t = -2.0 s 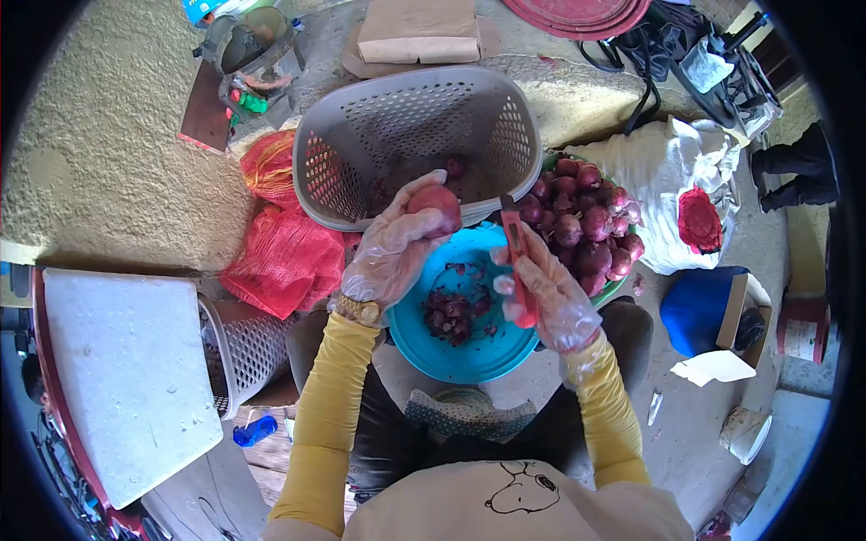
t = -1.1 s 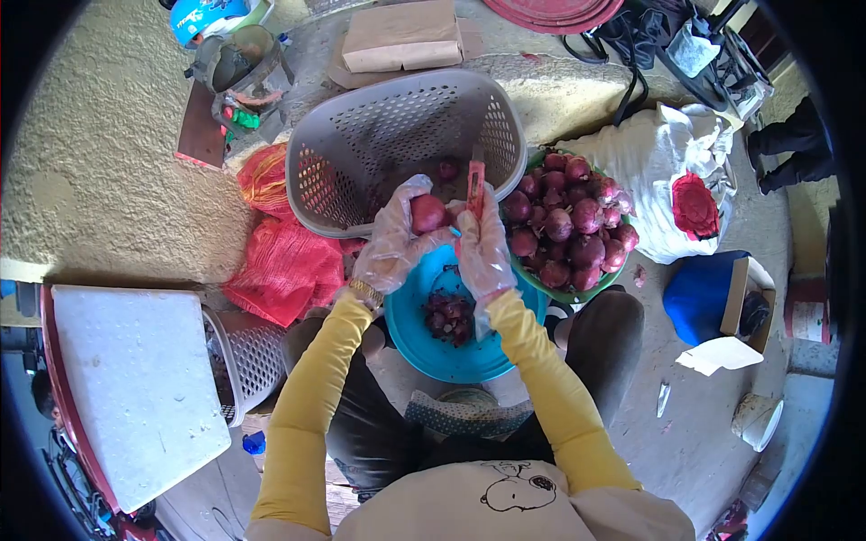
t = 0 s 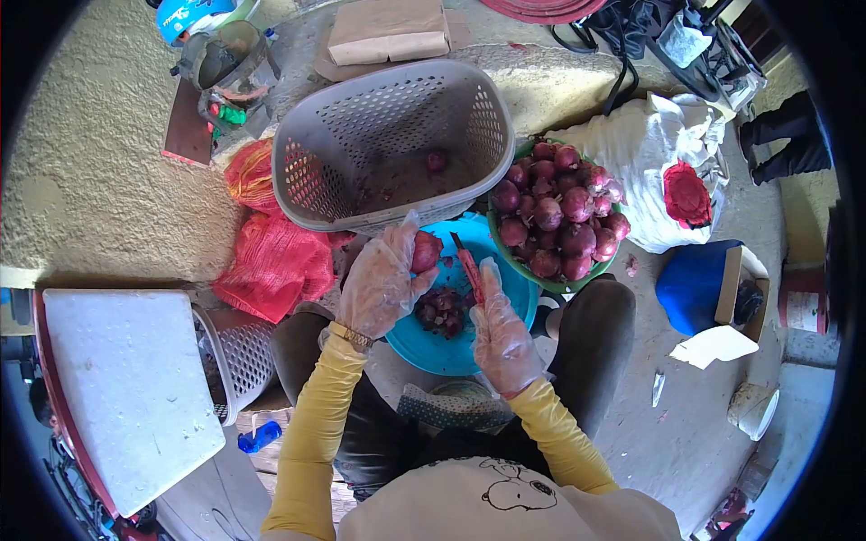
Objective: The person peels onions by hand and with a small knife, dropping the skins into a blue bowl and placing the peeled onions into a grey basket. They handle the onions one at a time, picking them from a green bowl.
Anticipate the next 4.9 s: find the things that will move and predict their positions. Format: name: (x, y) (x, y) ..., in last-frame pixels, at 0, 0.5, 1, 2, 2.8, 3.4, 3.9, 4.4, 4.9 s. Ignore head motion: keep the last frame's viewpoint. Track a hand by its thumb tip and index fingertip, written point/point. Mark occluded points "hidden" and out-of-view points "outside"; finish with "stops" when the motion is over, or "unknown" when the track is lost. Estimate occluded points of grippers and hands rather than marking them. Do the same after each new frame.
red onion: (422, 252) (426, 252) (429, 253) (407, 240) (416, 244) (404, 235) (419, 245) (419, 247) (364, 208)
pink utility knife: (470, 269) (462, 272) (462, 275) (470, 274) (474, 219) (486, 220) (479, 217) (476, 217) (470, 238)
left hand: (432, 273)/(415, 213) (433, 276)/(421, 219) (438, 272)/(428, 220) (420, 262)/(405, 213) (430, 272)/(424, 224) (421, 260)/(408, 210) (435, 271)/(428, 221) (434, 275)/(429, 223) (370, 212)/(371, 185)
right hand: (476, 314)/(488, 264) (466, 313)/(476, 264) (467, 316)/(477, 265) (478, 301)/(480, 274) (449, 244)/(456, 232) (465, 250)/(468, 238) (451, 247)/(461, 231) (453, 254)/(458, 234) (461, 267)/(466, 256)

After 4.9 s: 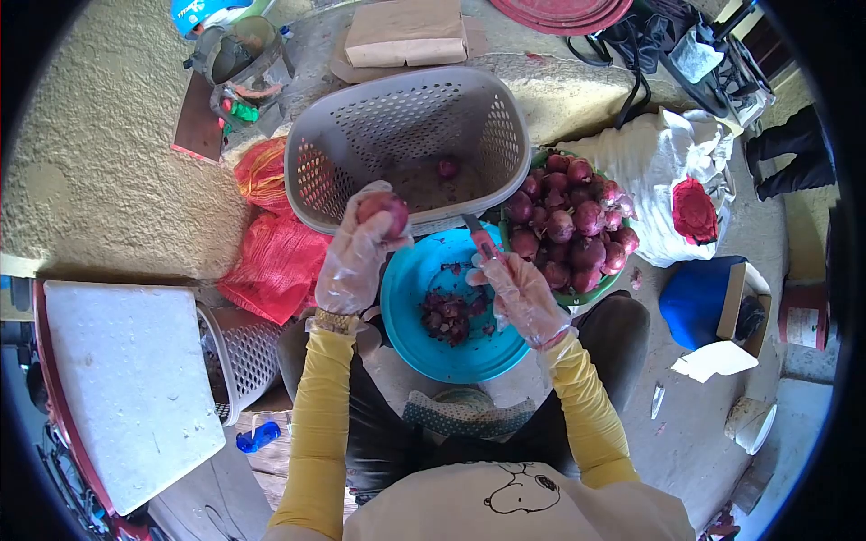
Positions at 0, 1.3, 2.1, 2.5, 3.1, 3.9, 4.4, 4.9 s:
red onion: (383, 215) (389, 168) (393, 167) (355, 168) (366, 171) (352, 172) (374, 169) (401, 174)
pink utility knife: (487, 249) (475, 156) (475, 167) (474, 251) (510, 325) (516, 250) (484, 162) (492, 176)
left hand: (390, 220)/(390, 192) (359, 149)/(397, 151) (361, 146)/(397, 150) (326, 148)/(362, 148) (338, 151)/(372, 152) (323, 153)/(359, 153) (345, 148)/(382, 151) (369, 144)/(412, 153)
right hand: (477, 278)/(482, 267) (491, 158)/(461, 178) (493, 165)/(461, 165) (495, 261)/(478, 259) (520, 326)/(527, 332) (515, 280)/(506, 279) (507, 182)/(477, 177) (501, 179)/(475, 167)

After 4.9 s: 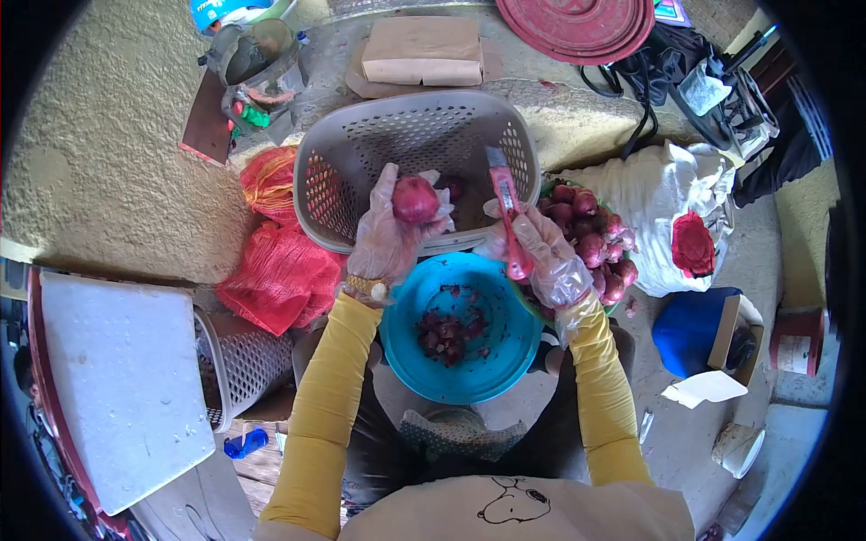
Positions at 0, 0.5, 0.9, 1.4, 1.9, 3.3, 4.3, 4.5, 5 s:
red onion: (415, 200) (455, 226) (457, 229) (459, 251) (458, 259) (460, 251) (446, 231) (436, 222) (442, 228)
pink utility knife: (507, 211) (499, 204) (508, 225) (509, 235) (507, 245) (509, 251) (493, 276) (487, 285) (499, 241)
left hand: (386, 167)/(427, 179) (444, 198)/(457, 202) (440, 190)/(474, 208) (453, 198)/(472, 242) (469, 233)/(469, 243) (458, 198)/(475, 231) (436, 189)/(458, 212) (421, 179)/(444, 198) (423, 185)/(444, 198)
right hand: (518, 215)/(491, 199) (499, 215)/(495, 209) (481, 239)/(508, 218) (486, 270)/(523, 234) (487, 278)/(517, 236) (489, 271)/(516, 249) (477, 300)/(495, 272) (475, 308)/(494, 280) (468, 274)/(504, 244)

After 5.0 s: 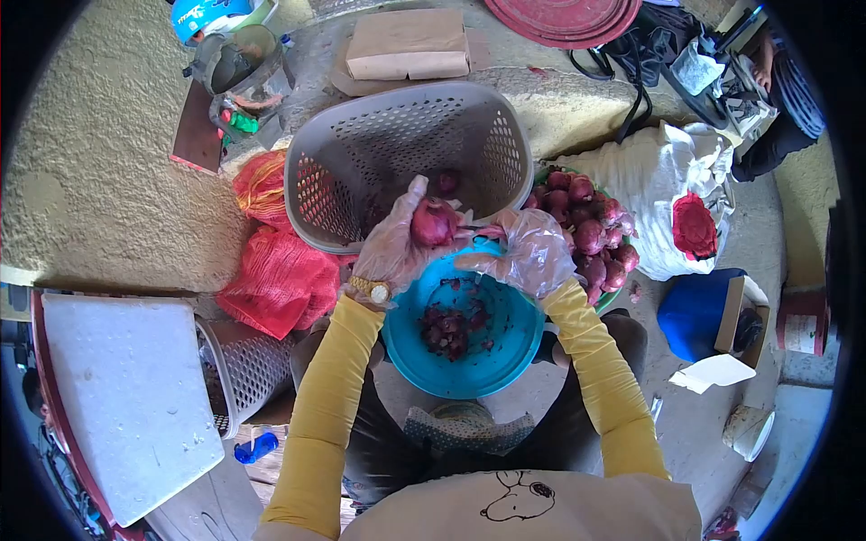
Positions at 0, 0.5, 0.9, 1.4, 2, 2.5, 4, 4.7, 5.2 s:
red onion: (433, 223) (447, 234) (451, 233) (433, 223) (395, 219) (278, 160) (403, 247) (424, 269) (413, 252)
pink utility knife: (491, 233) (486, 241) (495, 241) (473, 278) (494, 330) (487, 328) (479, 240) (490, 242) (488, 232)
left hand: (410, 180)/(433, 192) (424, 192)/(460, 215) (428, 196)/(467, 209) (419, 195)/(433, 197) (384, 193)/(396, 191) (282, 127)/(282, 129) (402, 213)/(418, 196) (442, 244)/(442, 242) (445, 348)/(444, 336)
right hand: (461, 269)/(497, 235) (468, 263)/(501, 235) (470, 261)/(494, 233) (456, 295)/(476, 275) (455, 336)/(488, 332) (477, 345)/(496, 334) (484, 229)/(482, 259) (505, 202)/(487, 261) (499, 217)/(492, 240)

